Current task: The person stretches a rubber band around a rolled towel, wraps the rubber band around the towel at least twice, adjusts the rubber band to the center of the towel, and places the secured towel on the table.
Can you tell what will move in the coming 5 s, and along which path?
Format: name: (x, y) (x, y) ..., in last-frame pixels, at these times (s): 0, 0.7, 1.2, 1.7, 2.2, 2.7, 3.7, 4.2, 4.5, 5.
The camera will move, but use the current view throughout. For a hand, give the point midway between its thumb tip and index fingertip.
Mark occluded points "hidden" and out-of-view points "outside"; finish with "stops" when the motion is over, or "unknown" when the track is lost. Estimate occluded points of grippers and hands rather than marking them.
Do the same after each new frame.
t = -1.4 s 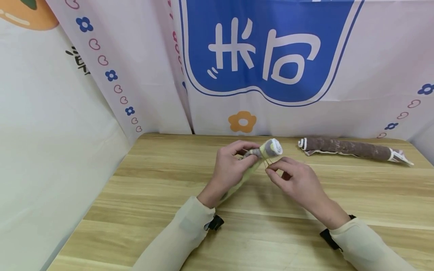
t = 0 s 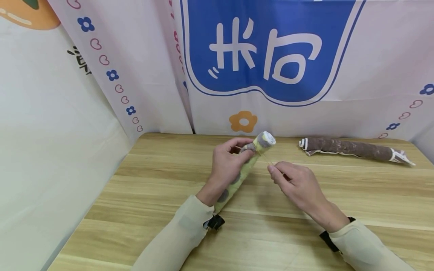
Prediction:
yellow and gray rolled towel: (241, 175) (237, 172) (232, 167) (230, 167) (237, 173) (242, 175) (242, 175) (241, 175) (241, 175) (245, 170)
thin yellow rubber band: (262, 153) (261, 152) (258, 151) (251, 155) (257, 158) (264, 158) (263, 160) (262, 159) (265, 162) (267, 155)
left hand: (248, 147) (242, 142) (234, 135) (230, 136) (245, 145) (252, 149) (249, 150) (248, 150) (249, 151) (248, 146)
right hand: (267, 174) (273, 176) (275, 175) (263, 181) (260, 178) (265, 170) (258, 185) (264, 173) (268, 165) (271, 153)

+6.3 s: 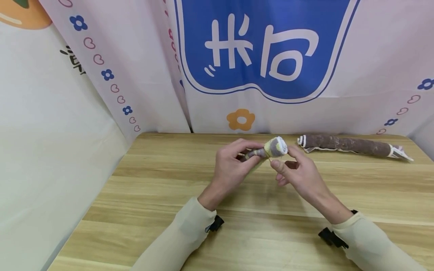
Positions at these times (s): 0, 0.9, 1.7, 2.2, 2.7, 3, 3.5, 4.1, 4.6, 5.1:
yellow and gray rolled towel: (254, 155) (250, 159) (247, 168) (250, 169) (254, 171) (253, 169) (254, 164) (251, 176) (249, 179) (245, 179)
thin yellow rubber band: (268, 154) (271, 156) (271, 165) (272, 169) (273, 170) (271, 169) (271, 165) (265, 156) (264, 154) (262, 151)
left hand: (256, 150) (258, 157) (260, 166) (263, 168) (267, 168) (263, 166) (261, 159) (254, 151) (253, 149) (250, 146)
right hand: (265, 154) (271, 154) (263, 161) (260, 172) (260, 171) (260, 171) (264, 170) (260, 167) (259, 165) (261, 162)

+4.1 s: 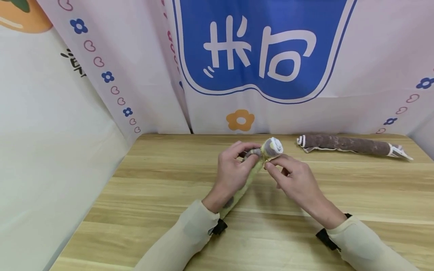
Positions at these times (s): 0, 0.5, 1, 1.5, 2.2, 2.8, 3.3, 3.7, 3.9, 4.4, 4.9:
yellow and gray rolled towel: (250, 176) (249, 179) (244, 179) (244, 179) (251, 185) (251, 189) (255, 202) (254, 202) (253, 202) (250, 199) (250, 197)
thin yellow rubber band: (264, 157) (263, 155) (261, 152) (261, 148) (268, 154) (270, 158) (265, 164) (263, 165) (262, 167) (258, 170) (257, 169)
right hand: (259, 167) (258, 165) (259, 162) (262, 159) (265, 158) (268, 161) (262, 167) (261, 169) (259, 171) (256, 175) (255, 174)

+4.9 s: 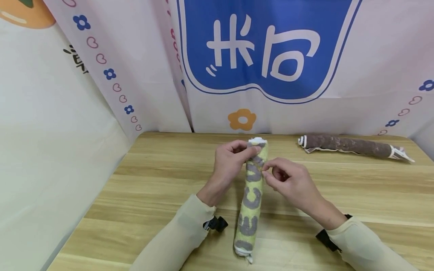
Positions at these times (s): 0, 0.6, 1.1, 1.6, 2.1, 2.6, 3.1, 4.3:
yellow and gray rolled towel: (252, 196) (256, 200) (258, 205) (252, 200) (265, 194) (266, 197) (268, 198) (262, 194)
thin yellow rubber band: (259, 169) (258, 167) (261, 171) (256, 179) (268, 167) (262, 164) (260, 163) (258, 173)
left hand: (251, 148) (256, 152) (256, 155) (249, 151) (254, 148) (255, 154) (252, 154) (246, 149)
right hand: (256, 173) (257, 170) (259, 174) (256, 187) (266, 169) (261, 165) (256, 167) (258, 180)

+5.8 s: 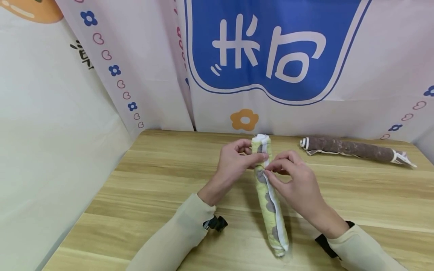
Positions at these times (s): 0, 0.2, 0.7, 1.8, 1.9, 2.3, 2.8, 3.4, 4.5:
yellow and gray rolled towel: (269, 195) (269, 197) (260, 190) (265, 187) (265, 187) (265, 190) (261, 190) (261, 182) (264, 179)
thin yellow rubber band: (262, 169) (263, 173) (257, 176) (260, 165) (260, 165) (262, 169) (259, 173) (261, 171) (260, 164)
left hand: (256, 151) (257, 153) (248, 146) (253, 151) (253, 151) (256, 153) (252, 151) (249, 145) (251, 150)
right hand: (260, 172) (262, 176) (259, 181) (258, 169) (258, 169) (260, 173) (260, 182) (261, 176) (259, 168)

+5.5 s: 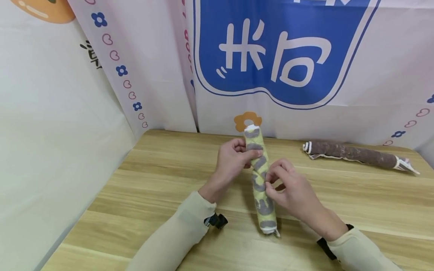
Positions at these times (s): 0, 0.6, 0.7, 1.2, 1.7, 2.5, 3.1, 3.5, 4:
yellow and gray rolled towel: (260, 180) (266, 172) (265, 173) (266, 178) (267, 181) (265, 173) (264, 179) (263, 174) (263, 158)
thin yellow rubber band: (261, 177) (267, 166) (266, 166) (264, 168) (266, 175) (267, 168) (265, 175) (263, 171) (264, 157)
left hand: (250, 149) (259, 153) (260, 154) (258, 157) (259, 160) (260, 152) (261, 158) (257, 153) (250, 143)
right hand: (263, 182) (268, 169) (266, 170) (264, 172) (268, 179) (267, 170) (267, 178) (265, 173) (263, 169)

